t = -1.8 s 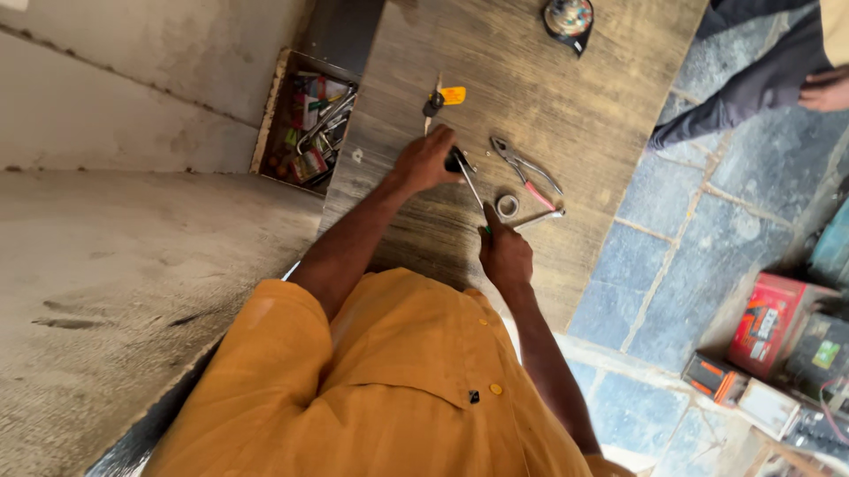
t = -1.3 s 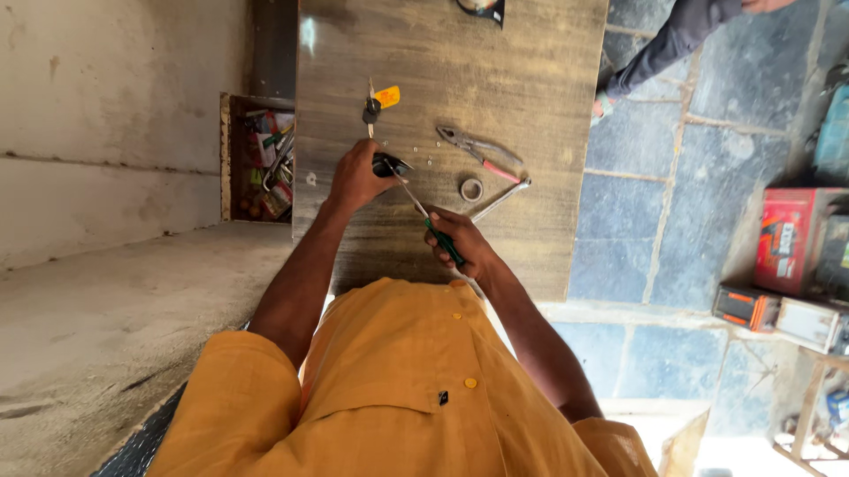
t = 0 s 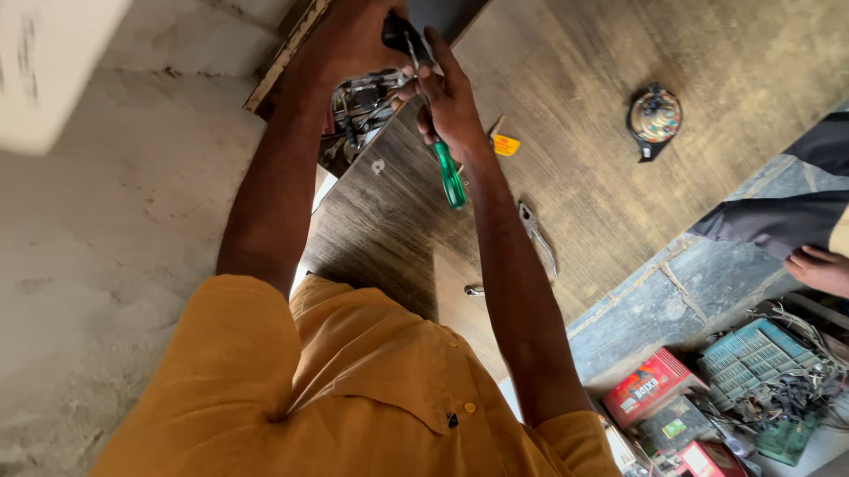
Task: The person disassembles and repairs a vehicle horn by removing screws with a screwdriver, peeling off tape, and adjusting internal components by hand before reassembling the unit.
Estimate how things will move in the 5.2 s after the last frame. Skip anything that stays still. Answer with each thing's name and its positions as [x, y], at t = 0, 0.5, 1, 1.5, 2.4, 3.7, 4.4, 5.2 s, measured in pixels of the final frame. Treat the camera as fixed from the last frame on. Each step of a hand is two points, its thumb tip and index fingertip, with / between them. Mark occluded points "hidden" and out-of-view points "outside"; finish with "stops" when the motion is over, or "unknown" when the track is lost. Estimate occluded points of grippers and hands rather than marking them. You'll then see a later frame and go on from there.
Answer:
green-handled screwdriver: [436, 135] [477, 177] [513, 189] [504, 180] [479, 169] [425, 197] [463, 315] [505, 444]
black plastic horn housing: [403, 37] [445, 64] hidden hidden [476, 64] [395, 78] [547, 303] [533, 351]
round metal horn body: hidden hidden hidden hidden [462, 48] [374, 64] [541, 284] [526, 335]
wooden tool drawer: [348, 106] [348, 106] [348, 106] [370, 69] [397, 26] [350, 86] hidden hidden
left hand: [410, 67]/[402, 21] [410, 59]/[390, 26] [411, 81]/[389, 66] [421, 86]/[402, 77] [466, 62]/[450, 64] [275, 54]/[269, 57] [467, 66]/[462, 43] [549, 313]/[558, 301]
right hand: [421, 69]/[428, 36] [451, 74]/[451, 82] [515, 81]/[525, 71] [519, 68]/[523, 60] [493, 74]/[487, 82] [406, 95]/[404, 92] [537, 320]/[545, 319] [528, 359]/[532, 355]

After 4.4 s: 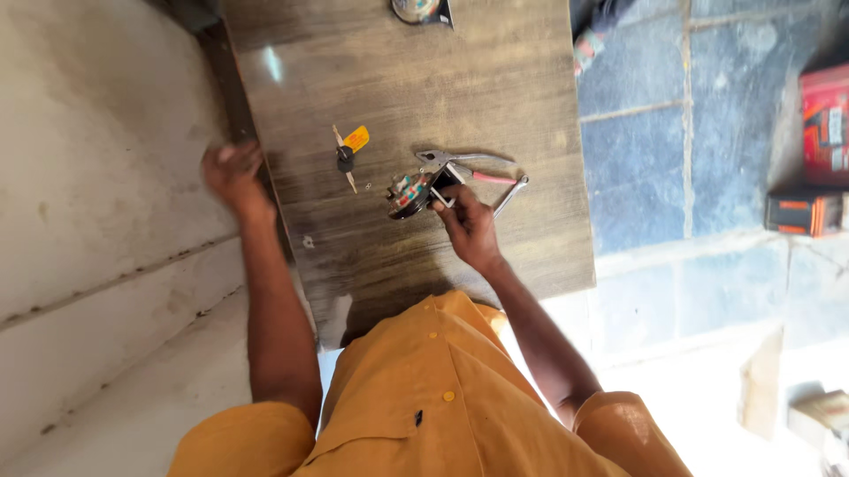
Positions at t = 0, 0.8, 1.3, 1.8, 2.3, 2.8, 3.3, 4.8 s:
green-handled screwdriver: [398, 264] [527, 310] [522, 306] [519, 308] hidden hidden hidden [427, 274]
black plastic horn housing: [427, 193] [448, 231] [447, 233] [443, 226] [418, 181] [421, 190] [419, 207] [383, 186]
round metal horn body: [406, 189] [427, 227] hidden hidden hidden hidden hidden hidden
small steel spanner: hidden hidden hidden hidden [454, 293] [447, 331] [437, 260] [438, 281]
left hand: [227, 150]/[220, 145] [410, 199]/[411, 186] [433, 231]/[430, 219] [441, 214]/[434, 206] [416, 142]/[410, 147] [409, 164]/[407, 163] [410, 212]/[403, 195] [389, 188]/[372, 174]
right hand: [437, 210]/[443, 204] [451, 239]/[456, 233] [447, 243]/[454, 238] [448, 233]/[452, 224] [419, 187]/[419, 178] [421, 194]/[424, 186] [418, 214]/[424, 212] [440, 301]/[433, 270]

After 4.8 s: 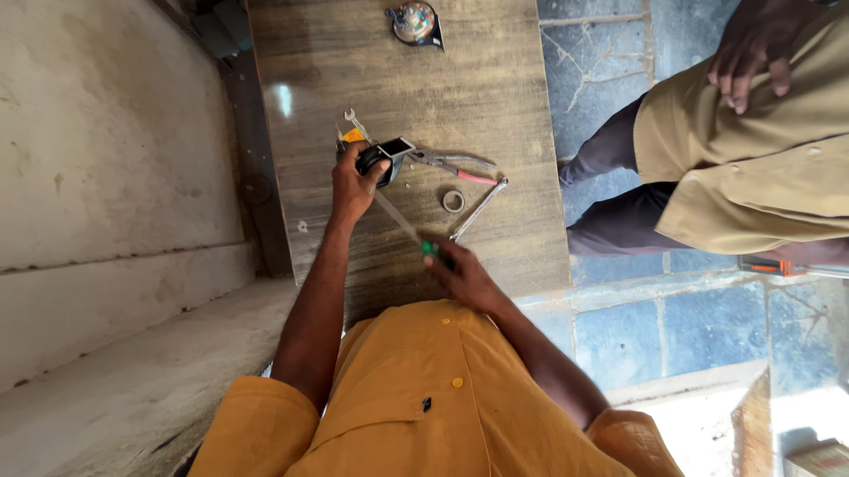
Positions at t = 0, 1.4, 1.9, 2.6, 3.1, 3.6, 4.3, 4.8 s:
green-handled screwdriver: [417, 237] [434, 212] [434, 225] [434, 223] [442, 182] [448, 184] [452, 199] [449, 200]
black plastic horn housing: [382, 159] [388, 163] [390, 171] [393, 167] [399, 150] [397, 158] [400, 176] [400, 177]
left hand: [388, 161]/[373, 146] [392, 169]/[377, 156] [393, 177]/[379, 161] [398, 173]/[385, 160] [402, 150]/[389, 133] [399, 157]/[385, 144] [402, 182]/[394, 163] [402, 185]/[394, 159]
right hand: [427, 262]/[423, 235] [438, 223]/[434, 204] [442, 227]/[431, 218] [436, 228]/[432, 212] [466, 200]/[450, 180] [476, 188]/[476, 194] [475, 214]/[483, 204] [463, 223]/[465, 209]

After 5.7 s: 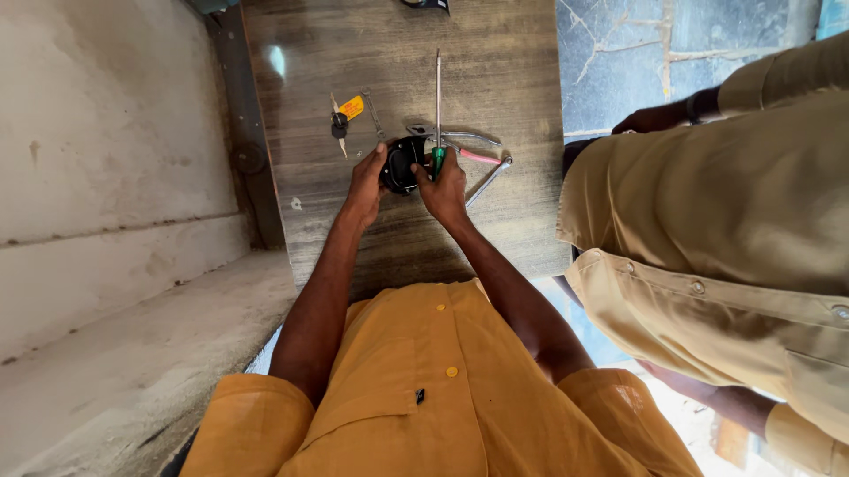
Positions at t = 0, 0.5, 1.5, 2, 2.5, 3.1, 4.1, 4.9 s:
green-handled screwdriver: [438, 139] [428, 130] [436, 152] [449, 174] [463, 164] stops
round metal horn body: [389, 168] [390, 167] [355, 163] [346, 163] [359, 159] [344, 151] [370, 169] [395, 136]
small steel spanner: [373, 113] [373, 113] [373, 113] [373, 113] [373, 113] hidden [407, 186] [400, 159]
left hand: [385, 147]/[397, 142] [381, 163]/[394, 159] [338, 154]/[359, 152] [305, 149]/[343, 146] [337, 162]/[347, 145] [306, 154]/[335, 142] [332, 155]/[367, 149] [351, 121]/[393, 129]
right hand: [412, 164]/[431, 157] [416, 155]/[432, 147] [423, 160]/[442, 164] [446, 183]/[459, 178] [390, 147]/[377, 118] [387, 139]/[390, 118] [416, 183]/[408, 193] [397, 154]/[386, 166]

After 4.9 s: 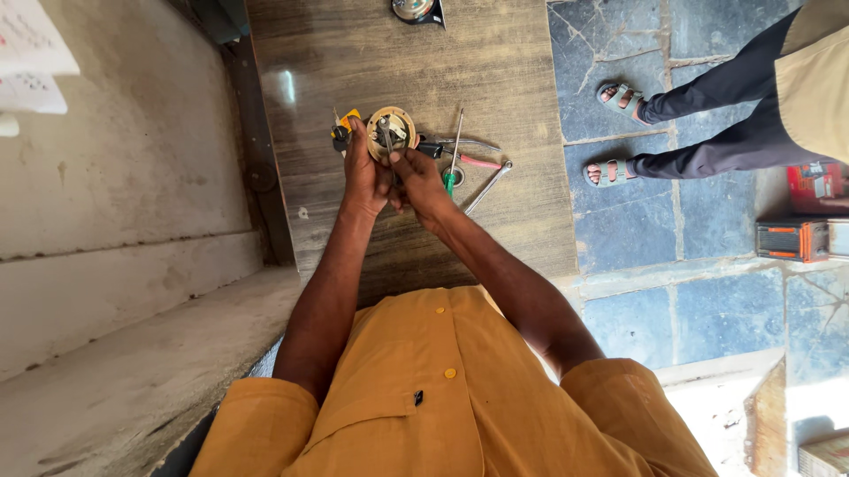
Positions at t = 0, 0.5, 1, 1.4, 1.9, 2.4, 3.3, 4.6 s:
round metal horn body: [390, 134] [371, 140] [390, 141] [396, 137] [393, 144] [387, 161] [396, 141] [373, 188]
small steel spanner: [389, 143] [436, 141] [400, 136] [397, 157] [392, 144] [386, 152] [398, 138] [382, 165]
left hand: [348, 121]/[389, 129] [326, 123]/[359, 115] [350, 125]/[394, 135] [362, 128]/[391, 151] [357, 131]/[377, 138] [353, 130]/[376, 136] [355, 131]/[391, 118] [367, 171]/[368, 172]
right hand: [393, 151]/[383, 164] [431, 144]/[434, 147] [414, 153]/[403, 148] [399, 147]/[393, 153] [394, 151]/[396, 157] [397, 155]/[408, 152] [404, 153]/[400, 159] [453, 184]/[465, 165]

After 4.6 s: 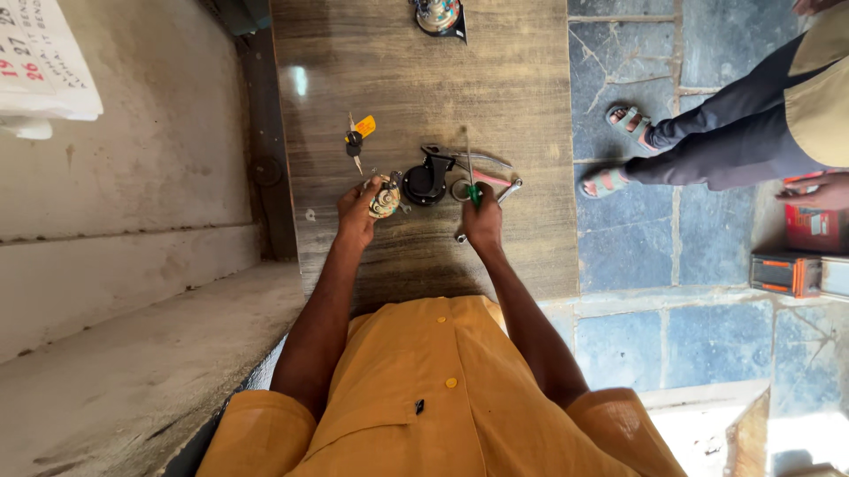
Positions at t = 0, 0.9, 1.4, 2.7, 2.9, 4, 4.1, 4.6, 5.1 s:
green-handled screwdriver: [472, 184] [437, 240] [438, 241] [440, 203] [434, 200] [437, 177] [434, 168] [433, 172] [439, 173]
round metal horn body: [383, 197] [385, 192] [383, 188] [385, 146] [387, 145] [374, 147] [372, 150] [379, 158] [387, 169]
left hand: [378, 180]/[379, 181] [402, 200]/[383, 184] [402, 196]/[382, 184] [404, 157]/[387, 139] [408, 150]/[388, 135] [394, 152]/[375, 137] [394, 155]/[375, 142] [399, 163]/[380, 143] [405, 173]/[387, 151]
right hand: [463, 199]/[476, 181] [443, 250]/[438, 232] [450, 242]/[436, 241] [449, 204]/[452, 188] [437, 209]/[432, 200] [454, 183]/[461, 170] [457, 181]/[468, 168] [450, 185]/[452, 173] [451, 182]/[459, 167]

